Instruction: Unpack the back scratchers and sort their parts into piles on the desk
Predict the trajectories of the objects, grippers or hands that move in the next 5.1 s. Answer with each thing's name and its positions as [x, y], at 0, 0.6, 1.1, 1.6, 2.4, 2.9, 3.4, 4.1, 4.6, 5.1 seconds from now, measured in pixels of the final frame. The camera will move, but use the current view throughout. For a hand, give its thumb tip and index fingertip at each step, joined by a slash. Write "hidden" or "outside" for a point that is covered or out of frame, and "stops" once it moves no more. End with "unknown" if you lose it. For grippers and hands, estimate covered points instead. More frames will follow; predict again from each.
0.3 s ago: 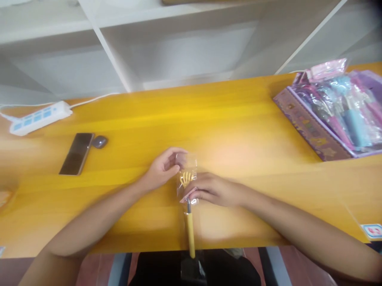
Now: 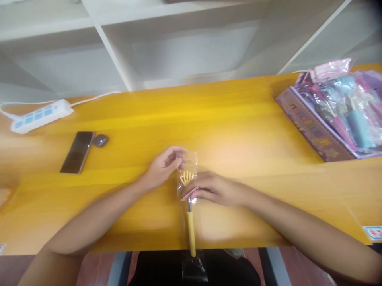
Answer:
yellow back scratcher in clear bag: [189, 211] [190, 213] [192, 214] [193, 213] [194, 212] [194, 213] [194, 211] [193, 212] [193, 214] [198, 185]
pink paper label: [189, 194] [198, 166] [197, 156] [197, 151] [192, 161] [191, 166] [191, 163] [190, 164] [191, 165] [176, 141]
left hand: [182, 160]/[185, 153] [180, 156]/[178, 157] [182, 160]/[190, 155] [179, 156]/[192, 153] [180, 158]/[194, 153] [181, 162]/[195, 153] [180, 160]/[193, 148] [191, 171]/[193, 162] [190, 169]/[190, 166] [174, 146]/[169, 144]
right hand: [191, 199]/[181, 200] [202, 167]/[196, 175] [203, 157]/[205, 153] [203, 153]/[205, 152] [201, 160]/[194, 157] [199, 164]/[192, 161] [200, 160]/[201, 148] [197, 168]/[194, 167] [194, 170]/[198, 159] [193, 186]/[199, 183]

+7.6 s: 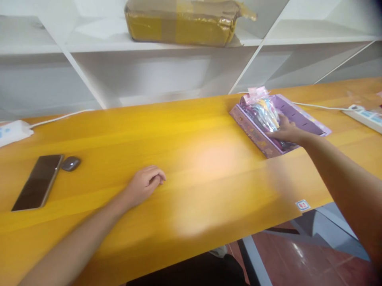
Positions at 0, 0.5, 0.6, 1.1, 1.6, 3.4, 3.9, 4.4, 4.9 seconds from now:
bunch of bagged multicolored back scratchers: hidden hidden hidden [348, 72] outside [158, 165] [157, 165] [156, 165] [148, 166]
bunch of bagged mostly purple back scratchers: hidden hidden hidden [296, 117] [296, 117] [266, 118] [255, 116] outside [180, 153]
left hand: [158, 176]/[163, 181] [158, 175]/[163, 181] [158, 176]/[163, 182] [158, 177]/[162, 183] [161, 176]/[164, 177] [146, 162]/[145, 160] [144, 162]/[146, 162] [144, 162]/[146, 162] [142, 154]/[131, 140]

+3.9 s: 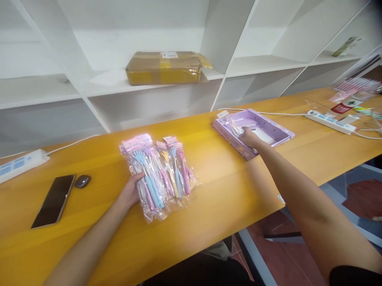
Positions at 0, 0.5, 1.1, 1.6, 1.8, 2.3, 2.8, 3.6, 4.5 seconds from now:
bunch of bagged multicolored back scratchers: [157, 175] [157, 175] [150, 176] [106, 168] [98, 167] [77, 171] stops
bunch of bagged mostly purple back scratchers: [234, 129] [289, 86] [176, 164] [131, 155] [121, 154] [103, 159] [111, 164] stops
black smartphone: [54, 200] [54, 200] [54, 200] [54, 200] [54, 200] [54, 200] [24, 214] [15, 224] [15, 224]
left hand: [146, 173]/[148, 173] [146, 173]/[148, 174] [145, 167]/[135, 156] unknown
right hand: [235, 139]/[242, 130] [255, 111]/[258, 107] [171, 168]/[176, 150] [123, 163]/[135, 144] [111, 163]/[124, 143] [85, 169]/[103, 148] [121, 179]/[123, 158] [161, 183]/[154, 184] [165, 161]/[162, 153]

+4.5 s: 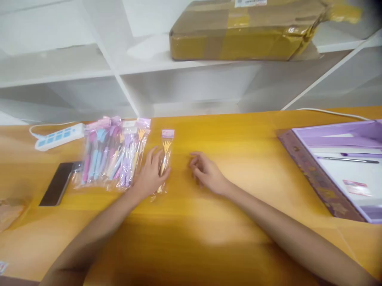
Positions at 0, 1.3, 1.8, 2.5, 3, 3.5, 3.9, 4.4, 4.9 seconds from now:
yellow scratcher claw with metal rod: [167, 149] [171, 151] [169, 151] [166, 152] [171, 157] [166, 165] [173, 177] [173, 178] [176, 181]
yellow scratcher handle: [161, 181] [172, 187] [172, 183] [167, 186] [150, 190] [147, 202] [146, 215] stops
clear plastic bag: [164, 167] [173, 170] [171, 169] [167, 172] [159, 176] [154, 190] [153, 206] stops
purple paper label: [168, 133] [173, 136] [169, 136] [166, 135] [181, 142] [174, 153] [184, 165] [183, 163] [186, 167]
left hand: [168, 167]/[164, 150] [173, 165]/[169, 148] [170, 169]/[173, 154] [169, 163]/[164, 145] [169, 167]/[166, 146] [170, 166]/[171, 161] [178, 179]/[180, 176] [178, 179]/[180, 176] [178, 182]/[177, 182]

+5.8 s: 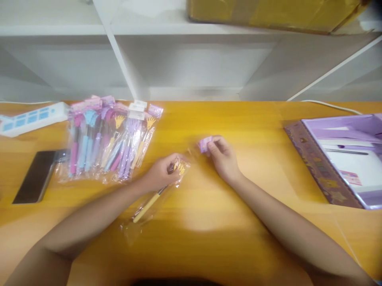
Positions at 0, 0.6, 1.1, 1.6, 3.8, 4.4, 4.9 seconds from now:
yellow scratcher claw with metal rod: [178, 169] [184, 162] [216, 148] [253, 151] [178, 129] [188, 130] [219, 153]
yellow scratcher handle: [146, 208] [178, 211] [186, 182] [193, 179] [181, 172] [182, 171] [176, 163]
clear plastic bag: [156, 197] [182, 190] [204, 163] hidden [300, 154] [263, 152] [263, 152]
purple paper label: [205, 145] [175, 196] stops
left hand: [181, 173]/[187, 162] [187, 166]/[183, 155] [189, 191]/[197, 192] [187, 199]/[193, 192] [186, 171]/[188, 174] [185, 172]/[189, 174] [181, 164]/[177, 169]
right hand: [208, 144]/[206, 148] [186, 163]/[183, 166] [239, 119]/[228, 138] unknown

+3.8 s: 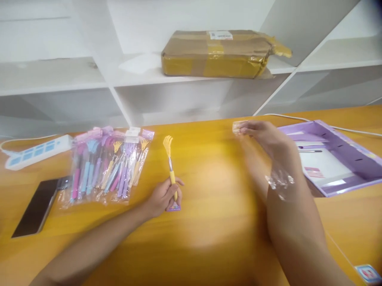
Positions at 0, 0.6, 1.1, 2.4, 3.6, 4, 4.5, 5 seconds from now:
yellow scratcher claw with metal rod: [168, 149] [176, 149] [203, 165] [199, 193] [195, 231] [197, 246] [185, 239] [191, 254]
yellow scratcher handle: [174, 185] [174, 183] [170, 178] hidden [168, 196] [165, 195] [166, 199] [165, 175]
clear plastic bag: [263, 159] [237, 160] stops
left hand: [178, 183]/[181, 187] [176, 183]/[181, 186] [174, 178]/[172, 184] [177, 186]/[172, 188] [169, 178]/[162, 189] [165, 177]/[160, 187] [168, 180]/[162, 192] [163, 173]/[164, 177]
right hand: [238, 129]/[240, 128] [230, 123]/[226, 119] [182, 169]/[179, 177] [170, 190]/[185, 196] [175, 209]/[183, 218] [175, 218]/[184, 230] [193, 262]/[203, 272] outside

